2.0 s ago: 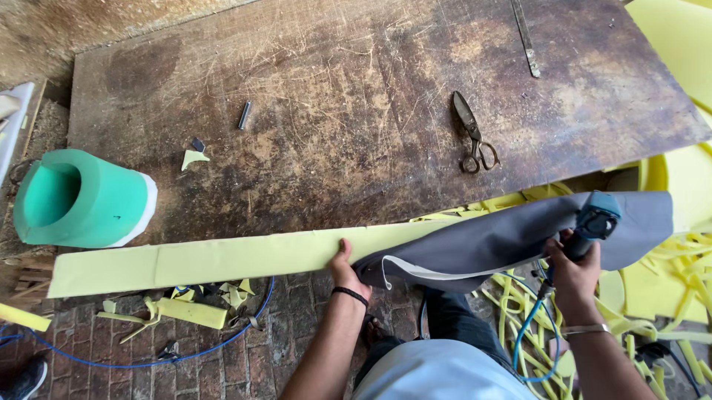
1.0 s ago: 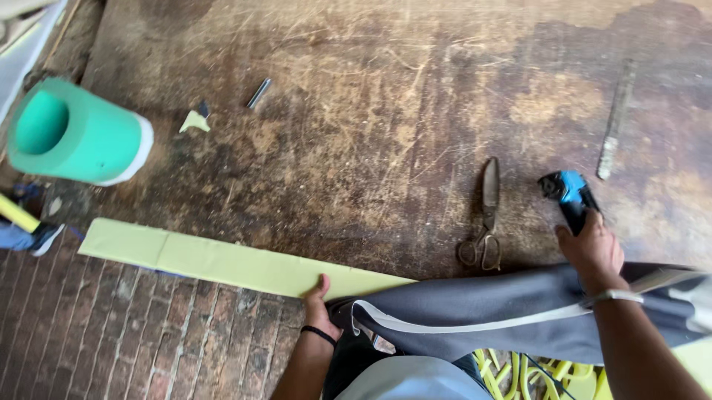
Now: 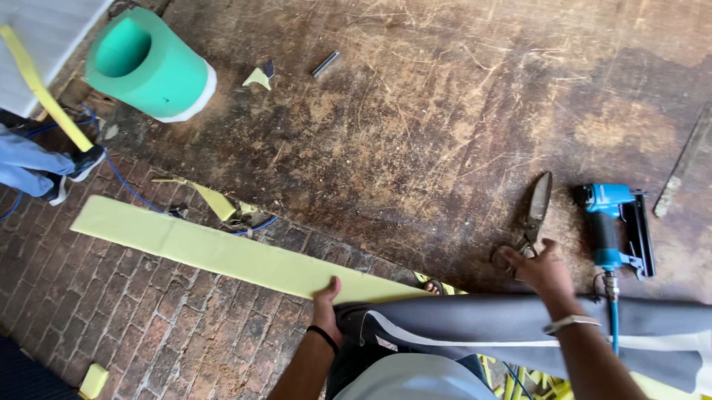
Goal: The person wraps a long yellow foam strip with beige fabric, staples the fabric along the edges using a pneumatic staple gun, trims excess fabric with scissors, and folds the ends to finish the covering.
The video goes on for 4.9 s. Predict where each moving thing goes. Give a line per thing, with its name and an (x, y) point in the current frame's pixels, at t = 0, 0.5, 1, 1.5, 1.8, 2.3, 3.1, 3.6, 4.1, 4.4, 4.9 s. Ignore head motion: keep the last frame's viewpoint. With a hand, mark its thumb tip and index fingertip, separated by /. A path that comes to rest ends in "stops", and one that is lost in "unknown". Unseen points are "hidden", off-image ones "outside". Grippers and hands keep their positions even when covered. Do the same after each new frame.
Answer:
long yellow foam-covered strip: (334, 283) (304, 309) (250, 333) (226, 293) (221, 274) (333, 208) (274, 42) stops
grey and beige fabric: (517, 331) (499, 342) (399, 357) (333, 340) (350, 329) (475, 308) (459, 218) stops
large metal scissors: (532, 226) (521, 160) (522, 175) stops
green foam cylinder: (150, 67) (150, 67) (150, 67) (150, 67) (150, 67) (150, 67) (150, 67) (150, 67) (149, 58) (195, 17) (215, 27)
metal spray gun: hidden hidden hidden hidden hidden hidden hidden hidden (102, 10) (102, 10) (132, 22)
left hand: (337, 275)/(354, 280) (330, 305)/(343, 311) (309, 328)/(322, 329) (293, 305)/(306, 305) (287, 286)/(301, 286) (364, 220)/(378, 223) (330, 223)/(336, 217) (191, 212)/(208, 209) (109, 113)/(124, 113) (127, 78)/(125, 70) (180, 58)/(165, 12)
right hand: (512, 281)/(503, 245) (471, 202)/(519, 179) (323, 208)/(330, 194) (225, 258)/(223, 231) (341, 272)/(350, 262) (436, 259)/(462, 275) (409, 242)/(411, 228) (258, 192)/(259, 177) (162, 116)/(154, 78) (202, 69)/(202, 46) (211, 90)/(231, 59)

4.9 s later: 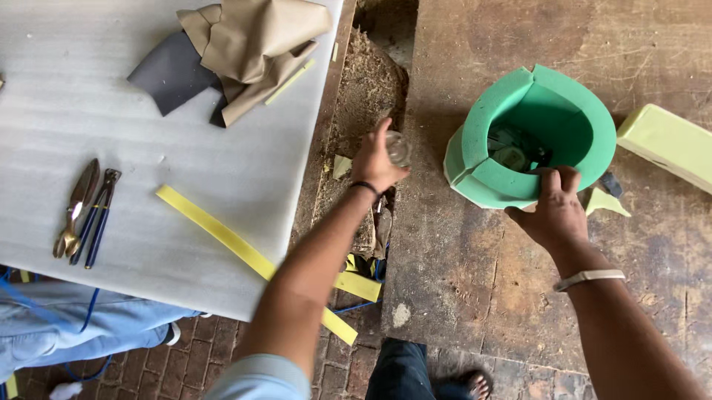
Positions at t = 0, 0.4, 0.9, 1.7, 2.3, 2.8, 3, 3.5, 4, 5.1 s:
green foam cylinder: (531, 138) (538, 142) (541, 150) (527, 147) (513, 159) stops
metal spray gun: (393, 151) (392, 161) (382, 200) (385, 192) outside outside (711, 356) outside (676, 371) (386, 156)
left hand: (411, 170)/(386, 118) (399, 187)/(395, 136) (370, 225)/(390, 185) (372, 214)/(383, 175) (462, 397)/(519, 306) outside (565, 397)/(602, 344) (464, 365)/(479, 331) (486, 387)/(491, 359) (378, 335)/(371, 313)
right hand: (510, 213)/(543, 171) (508, 227)/(549, 182) (508, 231)/(553, 185) (492, 220)/(537, 179) (458, 366)/(517, 291) (549, 347)/(606, 349) (565, 320)/(614, 334) outside (566, 371)/(585, 349) (375, 199)/(402, 177)

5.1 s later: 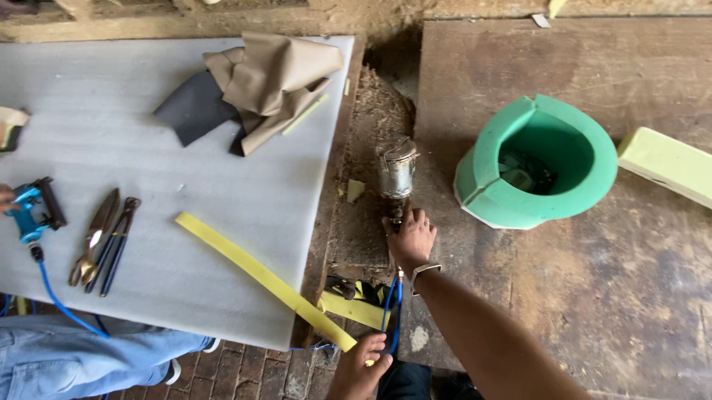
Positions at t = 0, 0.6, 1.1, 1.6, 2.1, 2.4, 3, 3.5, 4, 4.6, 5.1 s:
long yellow foam-covered strip: (670, 167) (670, 167) (670, 167) outside outside outside outside outside outside outside outside
metal spray gun: (396, 178) (429, 192) stops
strip of staples: hidden hidden (586, 290) (586, 290) (586, 290) (586, 290) (586, 290) (586, 290) (586, 290) (682, 240) outside
left hand: (390, 360)/(382, 337) (553, 339)/(555, 311) outside outside outside outside outside outside (691, 314)/(665, 292) (643, 245)/(642, 223) outside
right hand: (384, 222)/(410, 201) outside outside outside outside outside outside outside outside outside outside

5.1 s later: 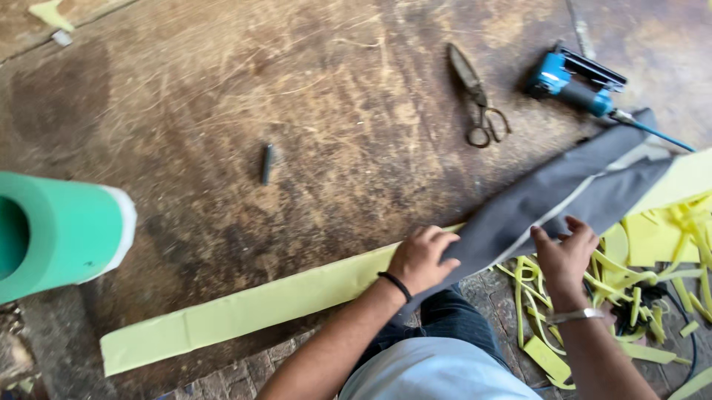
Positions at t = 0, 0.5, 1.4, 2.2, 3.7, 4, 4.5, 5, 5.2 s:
grey and beige fabric: (551, 200) (539, 208) (422, 148) (434, 186) (403, 191) (431, 206) (414, 209) (410, 217) (404, 221)
left hand: (455, 262)/(453, 239) (484, 219)/(482, 214) (389, 191)/(379, 171) (365, 223)/(365, 206) (113, 321)/(89, 328) (204, 331)/(186, 324) (185, 324)/(166, 316) (332, 282)/(307, 290) (419, 258)/(412, 259)
right hand: (529, 228)/(564, 218) (590, 210)/(591, 212) (466, 136)/(485, 101) (590, 140)/(540, 155) (684, 146)/(673, 141) (621, 199)/(613, 201) (599, 196)/(601, 208) (629, 184)/(658, 180) (653, 162)/(656, 167)

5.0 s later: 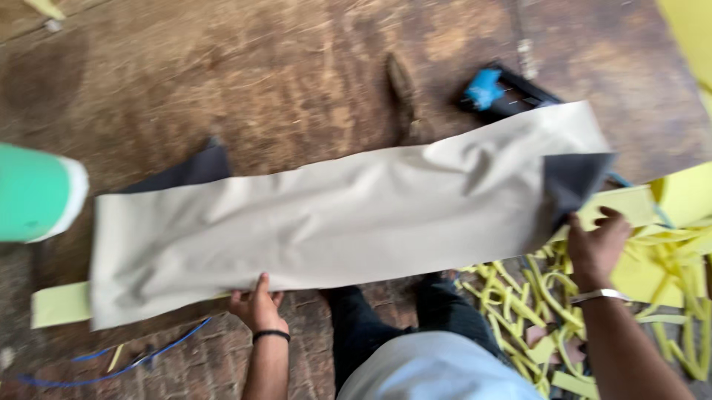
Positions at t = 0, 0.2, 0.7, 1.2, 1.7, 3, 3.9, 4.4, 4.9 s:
grey and beige fabric: (350, 222) (342, 224) (387, 218) (381, 224) (383, 226) (386, 225) (386, 220) stops
left hand: (265, 276)/(243, 281) (350, 262)/(347, 263) (403, 262)/(403, 263) (414, 262)/(414, 265) (410, 269)/(409, 271) (378, 261)/(377, 263) (379, 259)/(376, 257) (391, 259)/(387, 257) (392, 259)/(387, 260)
right hand: (570, 212)/(601, 211) (593, 192)/(601, 198) (630, 178)/(631, 182) (637, 177)/(630, 193) (666, 202)/(643, 210) (642, 193)/(634, 195) (647, 175)/(639, 179) (662, 172)/(659, 178) (642, 199)/(657, 189)

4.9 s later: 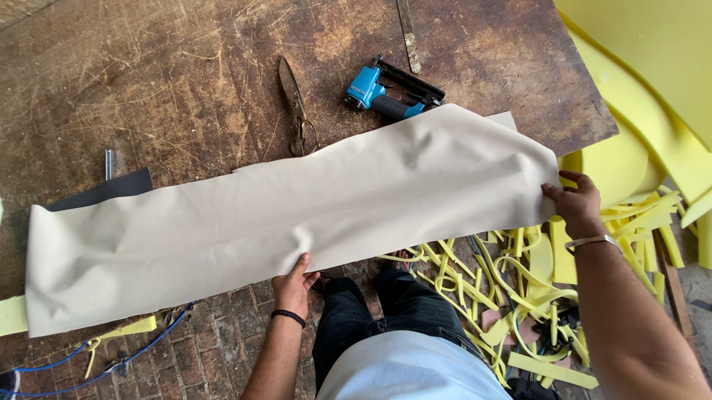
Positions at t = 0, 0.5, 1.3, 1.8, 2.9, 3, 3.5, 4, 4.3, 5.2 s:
grey and beige fabric: (295, 217) (304, 213) (274, 202) (183, 220) (132, 253) (129, 254) (138, 250) (131, 252) (121, 256) (111, 260)
left hand: (306, 256)/(305, 256) (306, 254)/(306, 253) (144, 267)/(157, 259) outside (2, 303)/(15, 306) (0, 305)/(12, 306) (21, 309)/(24, 308) outside (7, 314)/(9, 310) (5, 319)/outside
right hand: (541, 181)/(559, 169) (544, 177)/(575, 159) (274, 245)/(249, 211) (255, 249)/(243, 215) (223, 281)/(224, 247) (219, 283)/(221, 247) (224, 284)/(225, 248) (183, 301)/(173, 263) (159, 298)/(147, 271) (150, 308)/(134, 280)

